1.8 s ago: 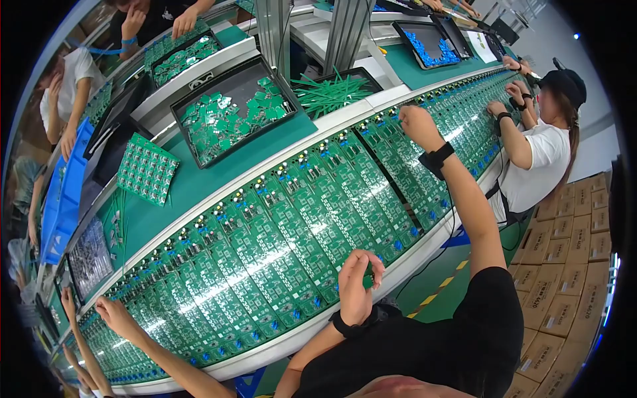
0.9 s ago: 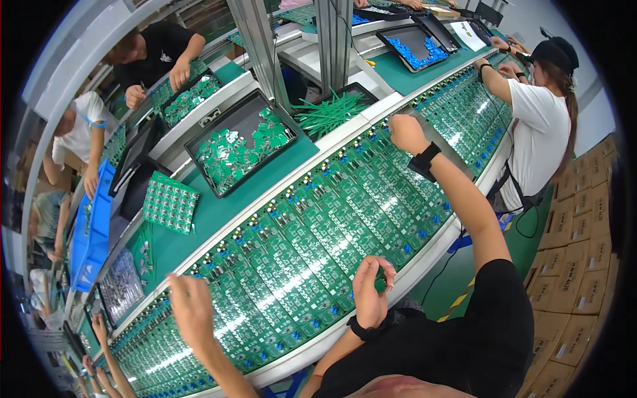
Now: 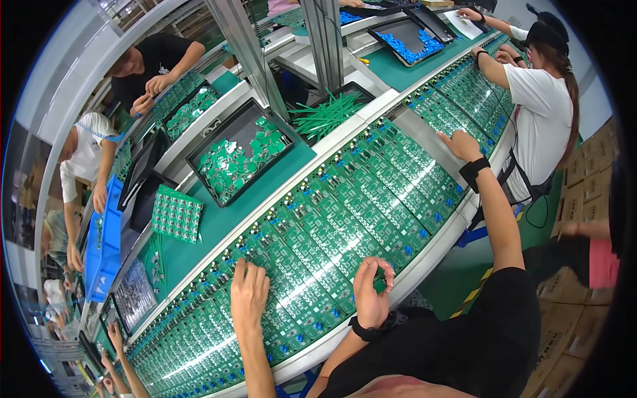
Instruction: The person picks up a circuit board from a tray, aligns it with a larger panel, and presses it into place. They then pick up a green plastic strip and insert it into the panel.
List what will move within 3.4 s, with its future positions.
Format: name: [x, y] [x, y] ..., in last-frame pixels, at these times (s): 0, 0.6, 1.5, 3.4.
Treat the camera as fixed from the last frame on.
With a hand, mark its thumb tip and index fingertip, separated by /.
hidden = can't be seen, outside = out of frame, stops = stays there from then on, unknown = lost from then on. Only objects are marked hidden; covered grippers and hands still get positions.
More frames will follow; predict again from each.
small green circuit board: hidden hidden [374, 262] [403, 111]
long green circuit board panel: [426, 170] [450, 145] [427, 148] [427, 148]
long green circuit board panel: [393, 190] [408, 170] [395, 171] [395, 171]
left hand: [372, 262]/[383, 266] [375, 263]/[385, 267] [354, 257]/[367, 236] [370, 252]/[379, 260]
right hand: [438, 134]/[455, 143] [426, 151]/[447, 159] [377, 264]/[377, 256] [408, 111]/[406, 109]

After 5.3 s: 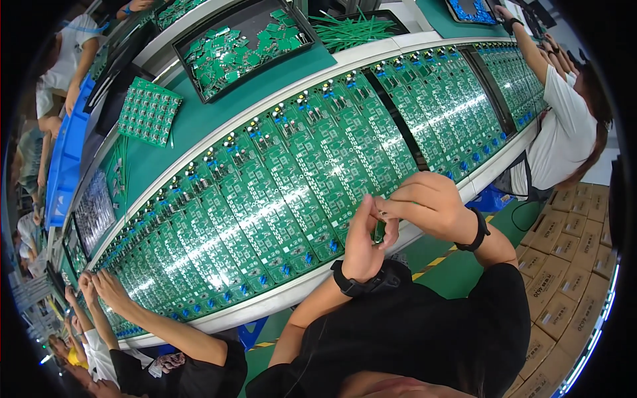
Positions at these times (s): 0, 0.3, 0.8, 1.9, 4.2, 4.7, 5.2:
handful of small green circuit boards: [378, 232] [379, 229] [377, 227] hidden [377, 218] hidden hidden
small green circuit board: [379, 206] [389, 205] [465, 73] [450, 57] [438, 65] [436, 65] [433, 61]
right hand: [397, 217]/[387, 207] [393, 213]/[385, 198] [467, 78]/[464, 67] [455, 60]/[453, 56] [444, 72]/[439, 61] [443, 68]/[436, 60] [441, 64]/[435, 58]

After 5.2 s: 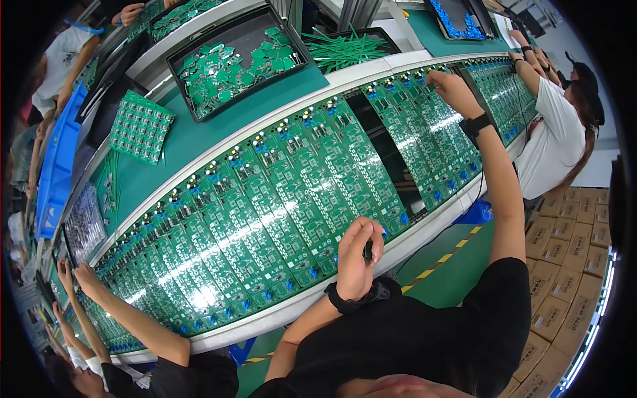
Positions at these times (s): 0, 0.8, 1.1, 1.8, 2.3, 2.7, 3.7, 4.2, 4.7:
handful of small green circuit boards: hidden [359, 239] [359, 241] [366, 245] [370, 248] [369, 245] [373, 243] stops
small green circuit board: hidden hidden [358, 233] [378, 220] [440, 88] [427, 85] [428, 81] stops
right hand: [438, 88]/[432, 81] [381, 228]/[371, 212] [372, 244]/[363, 229] [391, 225]/[382, 216] [441, 92]/[441, 84] [429, 88]/[429, 82] [431, 84]/[430, 78] stops

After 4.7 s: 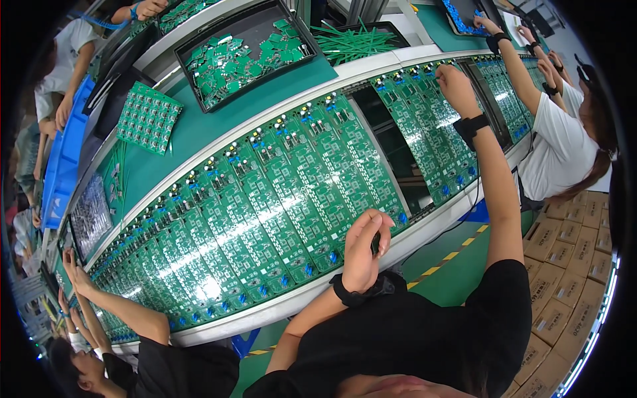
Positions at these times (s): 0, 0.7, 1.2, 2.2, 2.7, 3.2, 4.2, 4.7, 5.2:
handful of small green circuit boards: [376, 243] [377, 238] [379, 238] [384, 238] [389, 239] [392, 239] hidden hidden hidden
left hand: [375, 217]/[387, 224] [377, 211]/[390, 218] [381, 207]/[393, 215] [384, 208]/[396, 215] [389, 209]/[401, 216] [394, 210]/[405, 217] [432, 182]/[420, 152] [437, 182]/[426, 147] [422, 184]/[408, 158]
right hand: [441, 79]/[439, 73] [433, 74]/[430, 72] [432, 71]/[432, 68] [435, 73]/[435, 71] [434, 74]/[433, 71] [437, 78]/[437, 73] [464, 95]/[468, 99] [465, 96]/[470, 98] [457, 99]/[461, 102]

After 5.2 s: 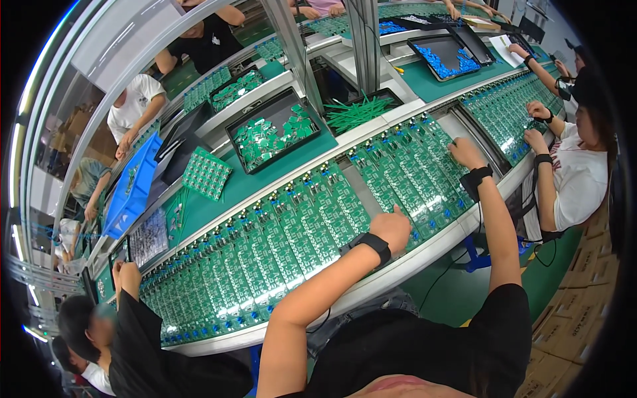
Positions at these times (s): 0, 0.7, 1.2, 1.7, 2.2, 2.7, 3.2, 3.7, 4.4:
long green circuit board panel: [437, 168] [424, 171] [407, 158] stops
long green circuit board panel: [398, 187] [388, 189] [377, 179] stops
left hand: [409, 228]/[396, 206] [401, 236]/[392, 223] [404, 261]/[412, 251] [411, 263]/[418, 253] [417, 263]/[422, 254] [422, 260]/[427, 249] [427, 259]/[430, 249] [431, 258]/[435, 250] [435, 254]/[438, 246]
right hand: [448, 145]/[455, 146] [441, 145]/[447, 139] [391, 135]/[393, 134] [399, 124]/[397, 119] [404, 130]/[402, 126] [405, 127]/[404, 123] [407, 122]/[408, 119] [409, 117]/[412, 115] [411, 115]/[413, 113]

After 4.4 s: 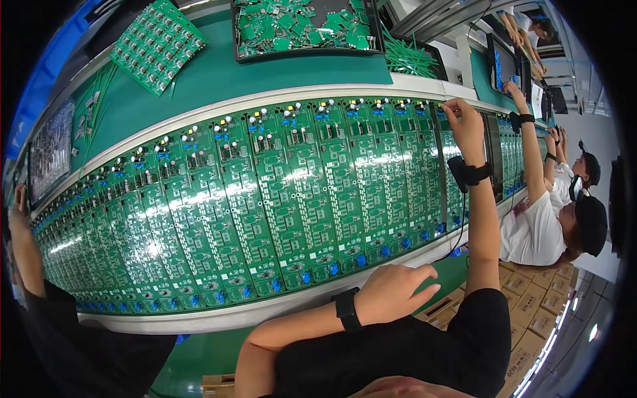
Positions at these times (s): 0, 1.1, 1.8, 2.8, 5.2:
small green circuit board: hidden hidden [392, 230] [463, 163] [465, 121]
left hand: [435, 288]/[434, 275] [400, 226]/[418, 229] [378, 203]/[403, 206] [392, 212]/[402, 220] unknown
right hand: [445, 107]/[448, 106] [456, 200]/[460, 181] [394, 255]/[396, 246] [469, 158]/[464, 149] [468, 127]/[468, 118]

